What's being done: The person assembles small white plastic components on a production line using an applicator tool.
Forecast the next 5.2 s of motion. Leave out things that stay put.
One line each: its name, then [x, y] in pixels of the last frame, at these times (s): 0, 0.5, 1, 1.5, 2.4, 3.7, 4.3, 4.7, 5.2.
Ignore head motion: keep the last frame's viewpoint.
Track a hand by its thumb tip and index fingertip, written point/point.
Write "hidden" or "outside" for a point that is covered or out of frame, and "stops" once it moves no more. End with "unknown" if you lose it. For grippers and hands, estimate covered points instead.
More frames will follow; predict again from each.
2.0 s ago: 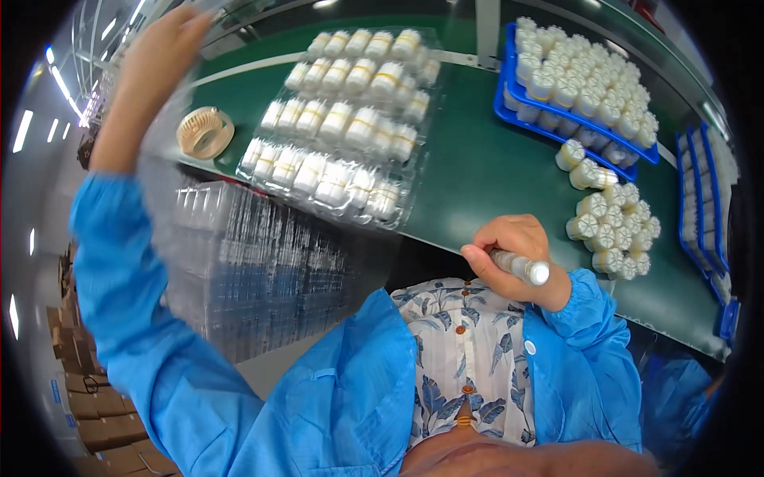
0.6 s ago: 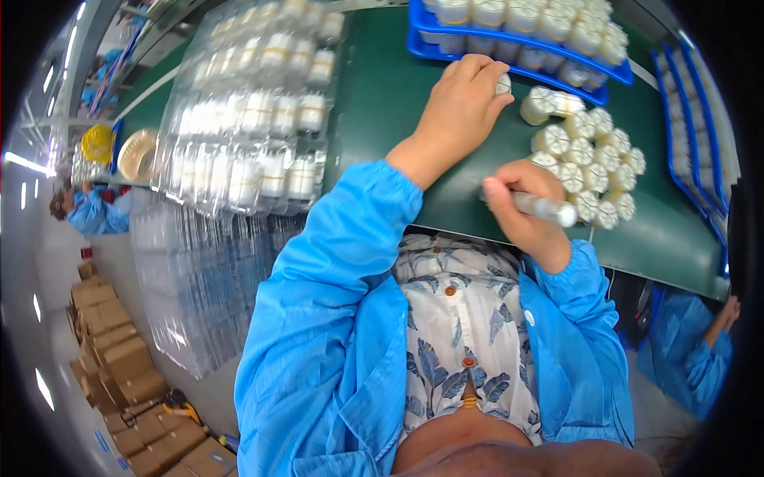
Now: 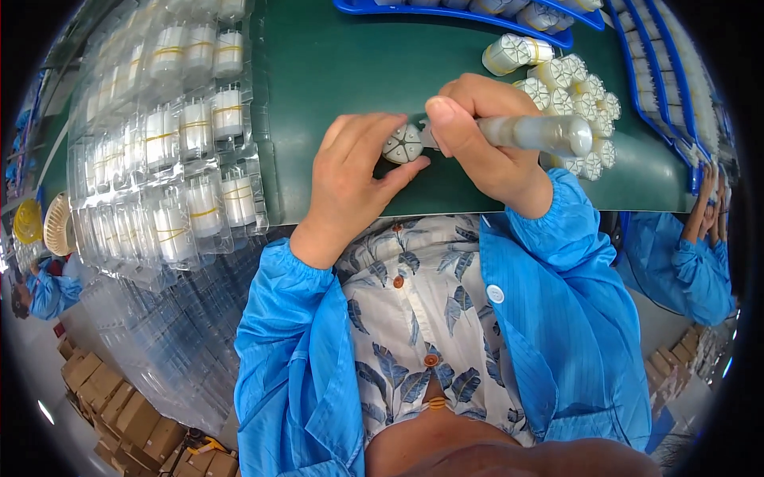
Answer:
translucent-handled applicator tool: [507, 132] [496, 115] [481, 119] [485, 109] [469, 108] [514, 186] [480, 180] [479, 174] [477, 168]
banded bundle of white components: [402, 143] [403, 142] [399, 143] [398, 143] [395, 142] [171, 232] [152, 209] stops
clear plastic tray: [155, 125] [155, 125] [155, 125] [155, 125] [155, 125] [155, 125] [155, 125] [155, 125] [140, 143]
left hand: [418, 160]/[402, 120] [418, 157]/[398, 114] [413, 162]/[399, 118] [405, 161]/[386, 118] [407, 160]/[388, 115] [186, 276]/[121, 273] [183, 269]/[157, 266] [179, 264]/[145, 264] [174, 235]/[148, 246]
right hand: [424, 111]/[450, 133] [419, 103]/[447, 125] [399, 108]/[430, 126] [403, 102]/[431, 121] [389, 108]/[423, 125] [450, 176]/[461, 183] [415, 174]/[428, 183] unknown

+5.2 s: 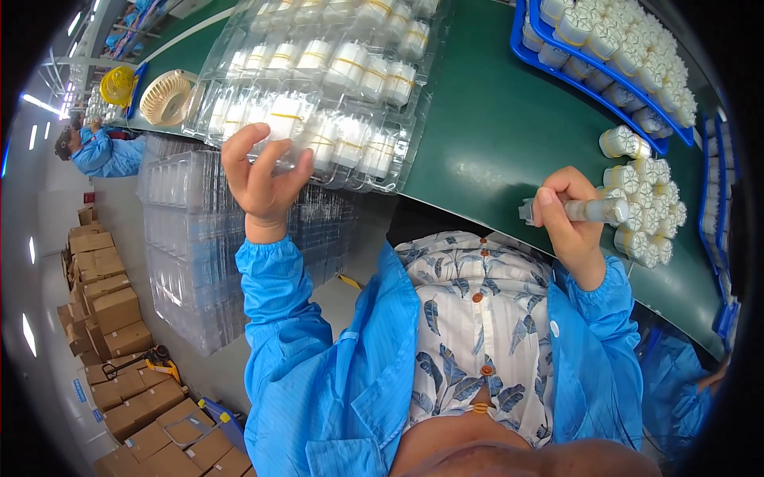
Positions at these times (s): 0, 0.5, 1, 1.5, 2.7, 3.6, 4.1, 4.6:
translucent-handled applicator tool: [578, 211] [468, 99] [435, 70] [425, 76] [458, 127] [485, 133] [476, 152] [648, 307]
banded bundle of white components: [286, 118] [286, 118] [338, 118] [333, 119] [353, 119] [409, 102] [403, 105] [403, 105]
clear plastic tray: [310, 62] [301, 73] [305, 73] [310, 72] [328, 66] [350, 48] stops
left hand: [310, 148]/[285, 140] [180, 172]/[174, 141] [195, 50]/[226, 74] [201, 61]/[240, 81] [211, 56]/[247, 72] [227, 36]/[263, 44] [202, 43]/[248, 49] [579, 245]/[602, 223]
right hand: [536, 191]/[543, 201] [425, 100]/[422, 82] [396, 61]/[412, 33] [387, 67]/[404, 34] [430, 116]/[432, 92] [457, 139]/[460, 91] [459, 162]/[469, 107] [639, 279]/[630, 280]

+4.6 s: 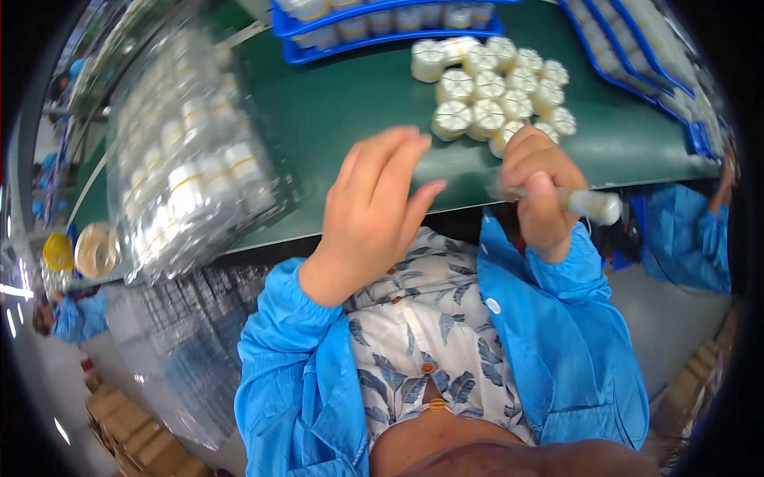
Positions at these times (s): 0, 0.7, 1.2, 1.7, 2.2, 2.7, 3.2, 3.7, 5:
translucent-handled applicator tool: [561, 198] [513, 156] [475, 136] [465, 138] [460, 142] [459, 130] [465, 123] [442, 133] [440, 121]
banded bundle of white components: [450, 120] [395, 174] [403, 172] [403, 171] [406, 173] [396, 168] stops
left hand: [429, 189]/[426, 151] [405, 189]/[392, 148] [414, 190]/[396, 150] [414, 189]/[396, 150] [418, 189]/[396, 151] [408, 186]/[386, 147] [412, 184]/[390, 147] [410, 187]/[383, 147] [403, 193]/[381, 150]
right hand: [523, 176]/[516, 184] [462, 139]/[473, 164] [413, 130]/[433, 150] [416, 126]/[426, 147] [403, 134]/[421, 154] [400, 122]/[418, 142] [404, 113]/[423, 137] [386, 125]/[409, 147] [383, 121]/[408, 142]

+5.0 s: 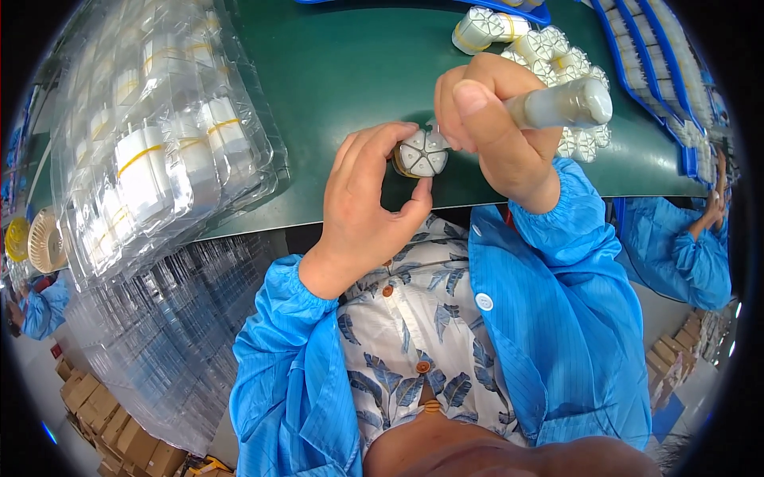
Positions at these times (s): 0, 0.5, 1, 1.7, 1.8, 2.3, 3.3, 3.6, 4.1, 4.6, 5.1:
translucent-handled applicator tool: [519, 112] [524, 97] [495, 104] [513, 186] [501, 196] [486, 233] [274, 169] [222, 171] [570, 206] [556, 147] [474, 196]
banded bundle of white components: [142, 167] [142, 167] [142, 167] [142, 167] [142, 167] [142, 167] [145, 170] [110, 171] [95, 186] stops
banded bundle of white components: [420, 154] [409, 153] [408, 155] [447, 198] [445, 211] [82, 219] [103, 194] [82, 180] [75, 192] stops
banded bundle of white components: [475, 31] [475, 31] [475, 31] [475, 31] [475, 31] [475, 31] [475, 31] [475, 31] [475, 31] [439, 73] [401, 157]
clear plastic tray: [127, 105] [127, 105] [127, 105] [127, 105] [127, 105] [127, 105] [108, 132] [100, 109] [114, 91] stops
stack of filled clear trays: [168, 117] [168, 117] [168, 117] [168, 117] [168, 117] [168, 117] [139, 144] [129, 122] [142, 103] stops
left hand: [422, 179]/[409, 126] [416, 177]/[389, 115] [411, 176]/[404, 126] [389, 176]/[401, 104] [385, 187]/[400, 104] [84, 234]/[26, 229] [206, 217]/[185, 221] [179, 208]/[162, 207] [438, 79]/[473, 31] [447, 96]/[453, 53] [423, 180]/[402, 130]
right hand: [444, 95]/[467, 127] [446, 83]/[467, 118] [439, 91]/[456, 121] [447, 196]/[455, 162] [442, 206]/[455, 168] [434, 228]/[445, 202] [252, 191]/[266, 179] [220, 196]/[230, 168] [549, 184]/[580, 151] [546, 161]/[566, 116] [471, 179]/[478, 162]

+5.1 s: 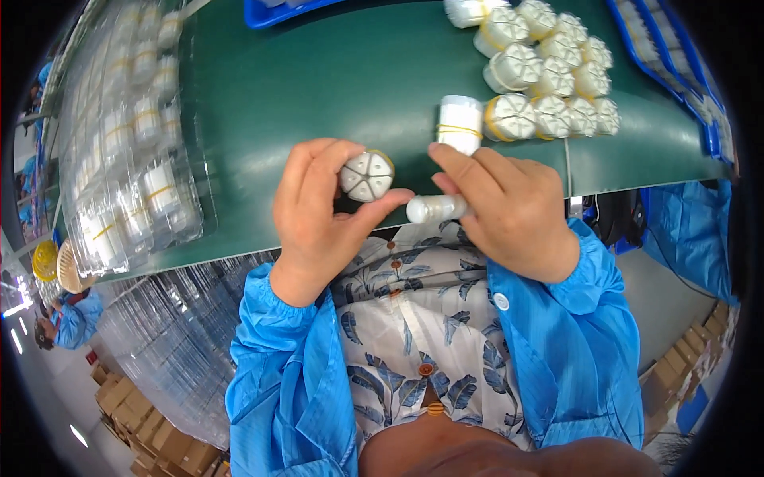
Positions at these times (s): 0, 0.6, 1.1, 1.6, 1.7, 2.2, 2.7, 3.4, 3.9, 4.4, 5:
translucent-handled applicator tool: [451, 207] [528, 202] [485, 190] [482, 190] [467, 177] [441, 157] [419, 133] [386, 127] [380, 117] [369, 150] [335, 126]
banded bundle of white components: [366, 175] [394, 194] [397, 192] [375, 183] [378, 183] [376, 182] [365, 177] [354, 175] [343, 176] [346, 176] [337, 177]
left hand: [399, 193]/[362, 147] [409, 214]/[390, 162] [409, 208]/[388, 161] [396, 202]/[363, 152] [394, 201]/[367, 155] [391, 203]/[359, 148] [376, 199]/[344, 156] [369, 198]/[331, 156] [352, 195]/[315, 151] [359, 200]/[319, 155] [340, 205]/[307, 157]
right hand: [449, 189]/[453, 170] [482, 186]/[477, 198] [390, 166]/[415, 177] [382, 161]/[412, 177] [365, 153]/[396, 171] [352, 139]/[383, 162] [327, 121]/[364, 148] [317, 115]/[349, 147] [304, 109]/[342, 144] [291, 144]/[323, 160] [268, 131]/[312, 154]

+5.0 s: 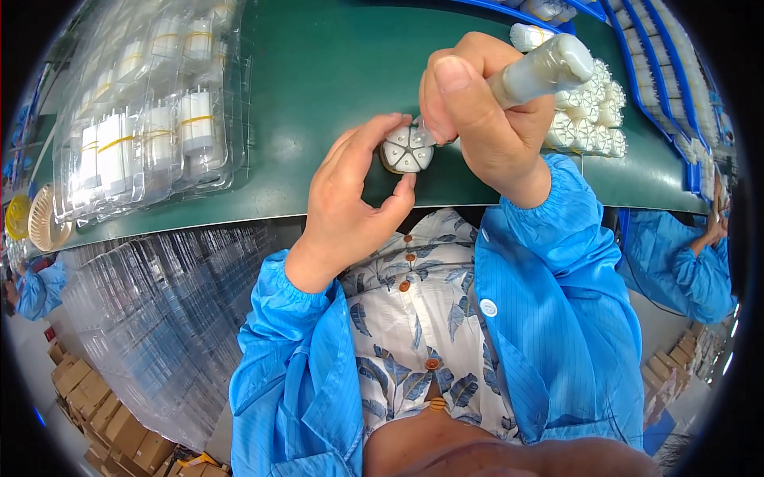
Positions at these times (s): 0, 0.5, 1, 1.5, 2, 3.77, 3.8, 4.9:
translucent-handled applicator tool: [501, 88] [480, 82] [491, 177] [531, 213] [634, 199] [600, 116] [596, 117] [542, 101]
banded bundle of white components: [407, 149] [402, 141] [357, 164] [54, 180] hidden [83, 151] stops
banded bundle of white components: [523, 126] [523, 126] [523, 126] [523, 126] [523, 126] [457, 143] [454, 143] [445, 143]
left hand: [407, 176]/[399, 118] [408, 170]/[398, 116] [344, 180]/[329, 118] [58, 168]/[49, 154] [173, 196]/[133, 150] [453, 157]/[450, 110] [452, 160]/[450, 111] [451, 163]/[428, 107]
right hand: [438, 68]/[456, 105] [441, 60]/[447, 100] [447, 179]/[428, 165] [484, 199]/[473, 190] [618, 170]/[601, 157] [535, 75]/[534, 111] [534, 74]/[533, 110] [491, 71]/[499, 107]

